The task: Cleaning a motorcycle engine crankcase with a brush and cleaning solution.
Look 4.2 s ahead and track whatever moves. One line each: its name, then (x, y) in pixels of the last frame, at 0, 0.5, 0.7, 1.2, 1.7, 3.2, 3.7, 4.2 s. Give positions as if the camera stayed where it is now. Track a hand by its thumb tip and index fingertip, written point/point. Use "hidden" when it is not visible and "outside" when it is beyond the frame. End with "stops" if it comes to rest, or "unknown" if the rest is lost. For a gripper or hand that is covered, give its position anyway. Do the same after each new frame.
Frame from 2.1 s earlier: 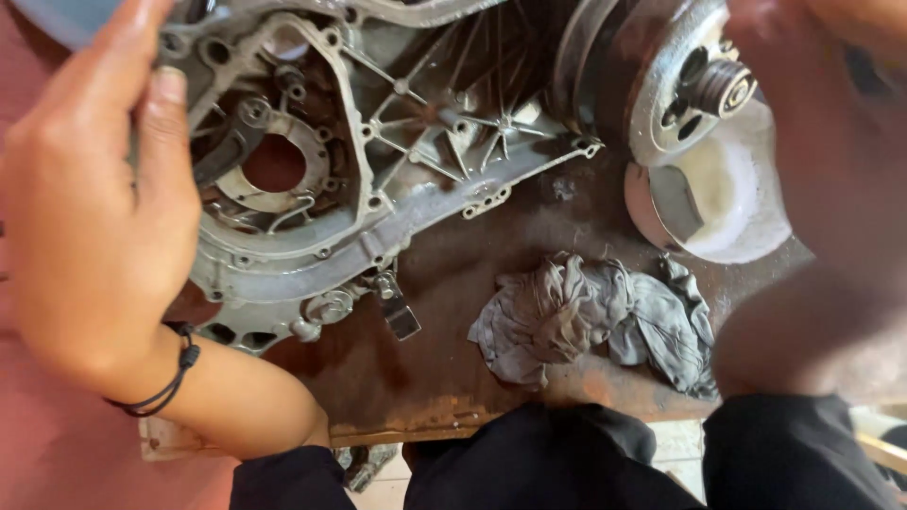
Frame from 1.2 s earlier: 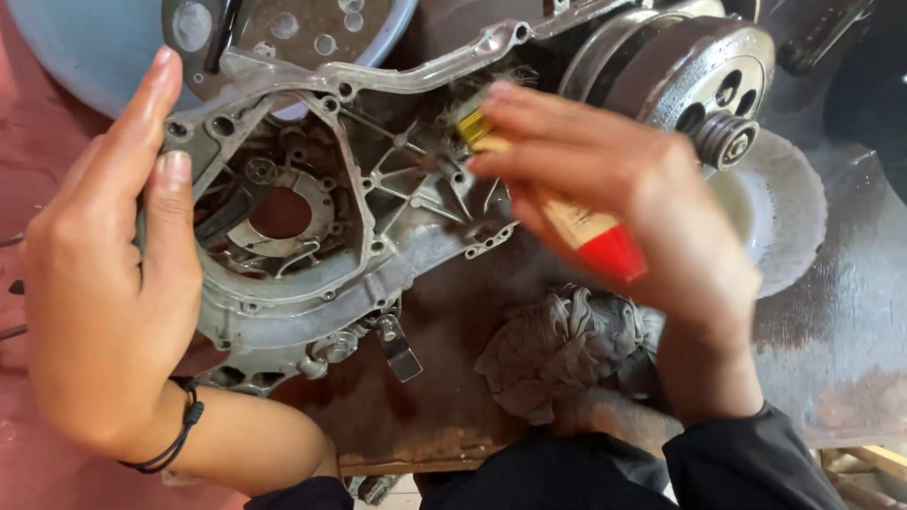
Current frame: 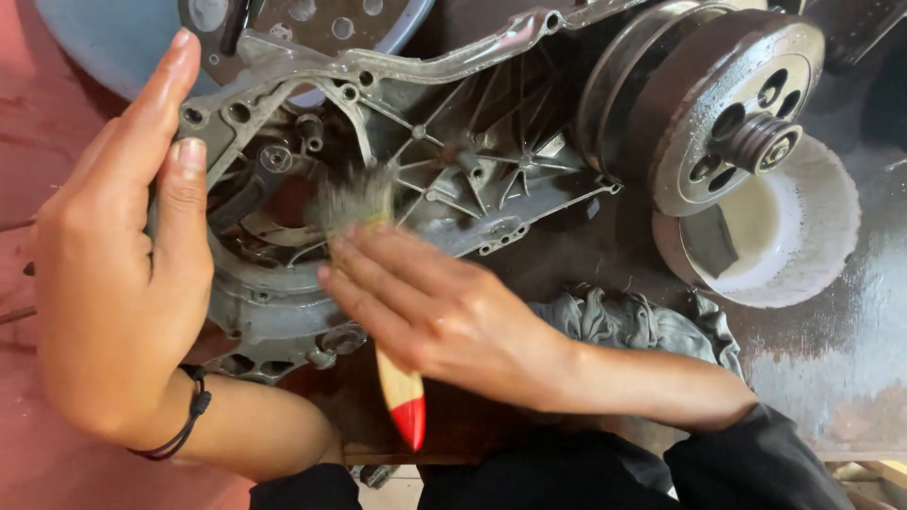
wooden paintbrush with red tip: (385, 312) (362, 347) (474, 292) (491, 261) (342, 326) (335, 351) (392, 361) (339, 311)
left hand: (189, 139)/(178, 43) (185, 145)/(188, 69) (187, 155)/(186, 82) (193, 144)/(186, 71) (188, 155)/(191, 85) (175, 180)/(188, 177) (170, 183)/(182, 178) (167, 197)/(172, 195)
right hand: (384, 300)/(330, 252) (359, 345)/(326, 315) (424, 290)/(391, 242) (419, 236)/(416, 197) (333, 328)/(305, 292) (319, 343)/(252, 332) (389, 343)/(323, 322) (315, 307)/(250, 279)

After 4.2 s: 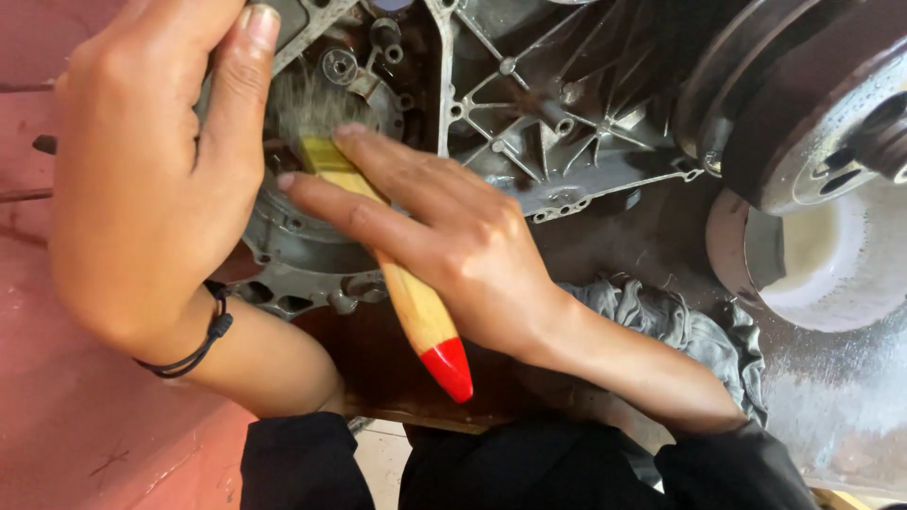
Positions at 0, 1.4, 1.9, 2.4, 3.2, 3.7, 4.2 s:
wooden paintbrush with red tip: (385, 248) (393, 267) (406, 263) (406, 262) (427, 232) (426, 237) (400, 235)
curved black chain tensioner guide: (45, 144) (45, 144) (45, 144) (169, 84) (210, 101) (182, 109) (182, 105)
left hand: (231, 66)/(234, 67) (232, 88)/(239, 48) (150, 194)/(99, 104) (78, 111)/outside (150, 105)/(149, 79) (139, 115)/(109, 73) (134, 119)/(107, 68)
right hand: (359, 238)/(300, 187) (395, 246)/(381, 238) (411, 253)/(389, 237) (408, 253)/(395, 239) (424, 231)/(426, 223) (423, 232)/(420, 222) (410, 229)/(400, 221)

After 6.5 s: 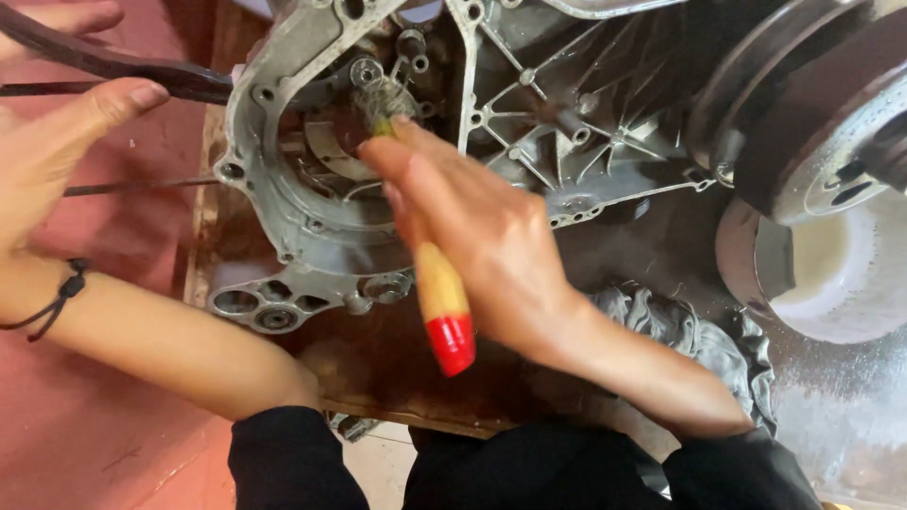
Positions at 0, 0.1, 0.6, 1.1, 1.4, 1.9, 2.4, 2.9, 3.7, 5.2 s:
wooden paintbrush with red tip: (425, 234) (366, 280) (377, 265) (432, 223) (440, 225) (380, 278) (438, 226) (365, 302) (404, 244) (445, 227)
curved black chain tensioner guide: (201, 84) (204, 86) (199, 93) (205, 80) (205, 82) (208, 86) (194, 97) (208, 86) (180, 98) (174, 91)
left hand: (127, 107)/(99, 53) (153, 97)/(109, 32) (137, 113)/(102, 55) (159, 98)/(113, 27) (134, 108)/(105, 47) (143, 112)/(112, 52) (150, 102)/(103, 38) (141, 113)/(105, 62) (125, 108)/(110, 76) (120, 101)/(109, 78)
right hand: (394, 189)/(381, 149) (352, 247)/(324, 217) (390, 235)/(331, 203) (419, 181)/(399, 149) (422, 189)/(402, 155) (387, 250)/(362, 236) (421, 189)/(402, 154) (374, 279)/(342, 263) (384, 239)/(349, 217) (413, 181)/(393, 154)

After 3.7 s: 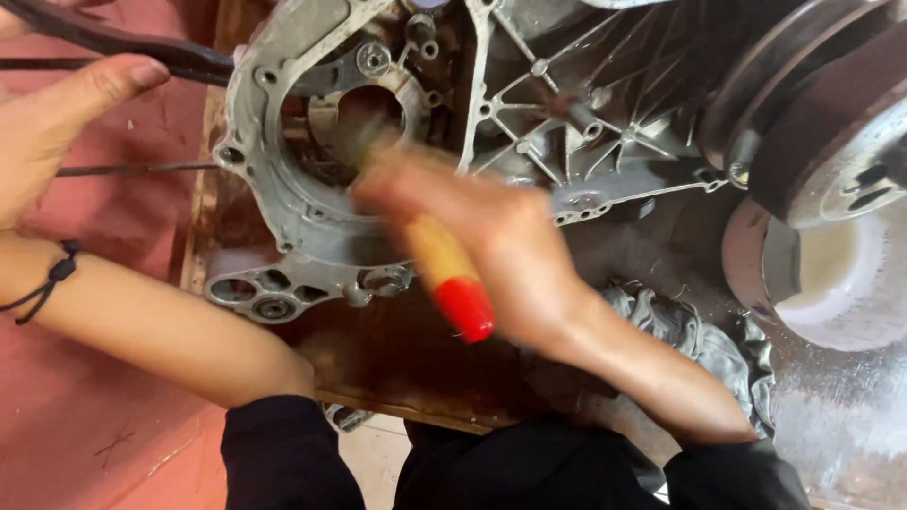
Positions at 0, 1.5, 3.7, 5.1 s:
wooden paintbrush with red tip: (418, 227) (461, 211) (436, 219) (383, 252)
curved black chain tensioner guide: (201, 64) (197, 58) (227, 45) (215, 66)
left hand: (146, 70)/(133, 37) (141, 64)/(132, 40) (181, 51)/outside (135, 99)/(114, 37)
right hand: (398, 220)/(363, 194) (431, 163)/(413, 132) (436, 174)/(426, 165) (363, 226)/(334, 211)

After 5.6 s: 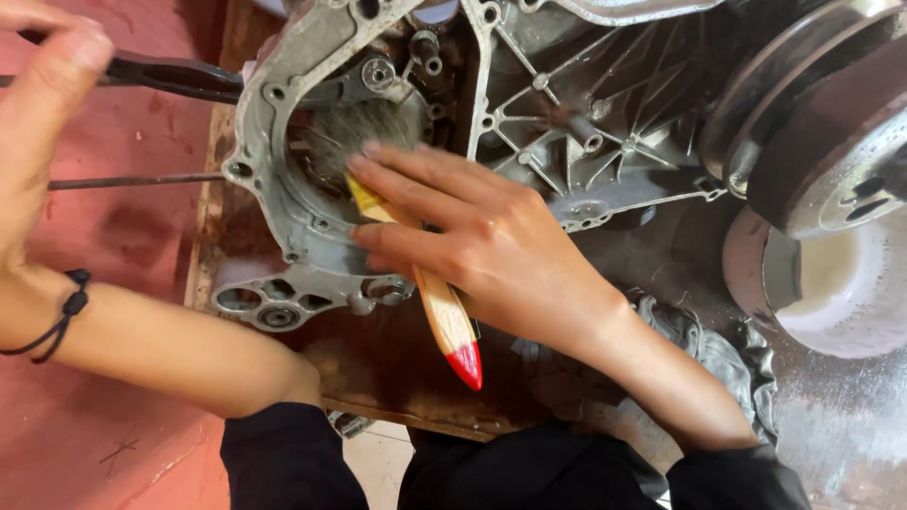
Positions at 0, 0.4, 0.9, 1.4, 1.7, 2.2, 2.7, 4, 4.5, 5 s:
wooden paintbrush with red tip: (418, 255) (429, 229) (401, 203) (365, 225) (399, 222) (406, 178) (369, 221) (421, 199) (414, 210) (415, 196)
curved black chain tensioner guide: (210, 82) (208, 144) (225, 198) (208, 203) (221, 206) (251, 209) stops
left hand: (72, 103)/(75, 88) (161, 158)/(137, 153) (197, 241)/(207, 195) (167, 234)/(195, 193) (181, 229)/(200, 200) (110, 170)/(122, 131) (37, 83)/(39, 69) (268, 233)/(230, 119) (258, 117)/(250, 73) (231, 119)/(230, 72)
right hand: (389, 271)/(369, 234) (395, 217)/(400, 160) (361, 201)/(353, 124) (319, 218)/(320, 190) (352, 214)/(324, 143) (344, 172)/(343, 111) (320, 213)/(322, 177) (368, 192)/(357, 149) (355, 211)/(346, 166) (352, 194)/(347, 150)

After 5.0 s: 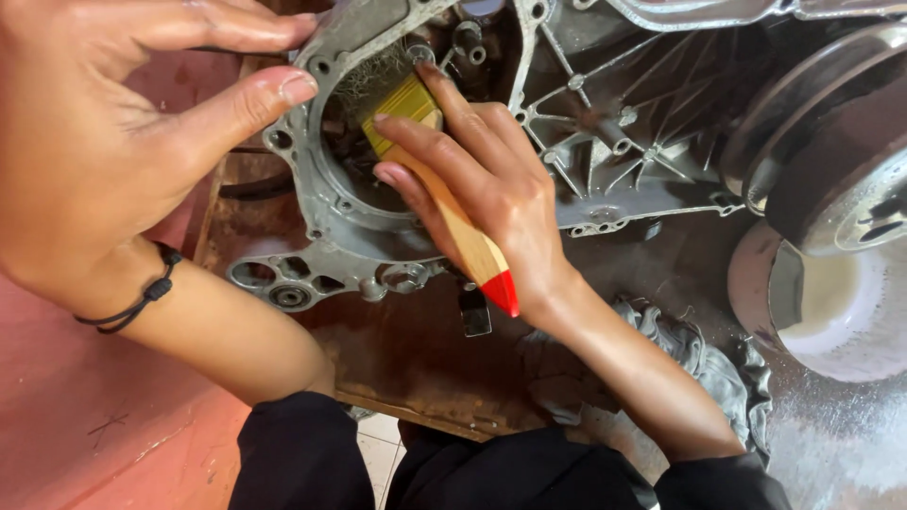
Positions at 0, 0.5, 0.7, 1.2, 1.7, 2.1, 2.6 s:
wooden paintbrush with red tip: (439, 184) (420, 200) (472, 173) (434, 198) (499, 161) (509, 164) (494, 164)
left hand: (270, 86)/(276, 38) (277, 85)/(286, 42) (271, 79)/(287, 30) (303, 63)/(305, 9) (297, 82)/(301, 19) (296, 60)/(296, 14) (285, 102)/(289, 40)
right hand: (377, 176)/(378, 131) (373, 192)/(373, 159) (410, 157)/(415, 118) (398, 183)/(395, 143) (439, 132)/(447, 88) (448, 139)/(467, 94) (436, 142)/(451, 88)

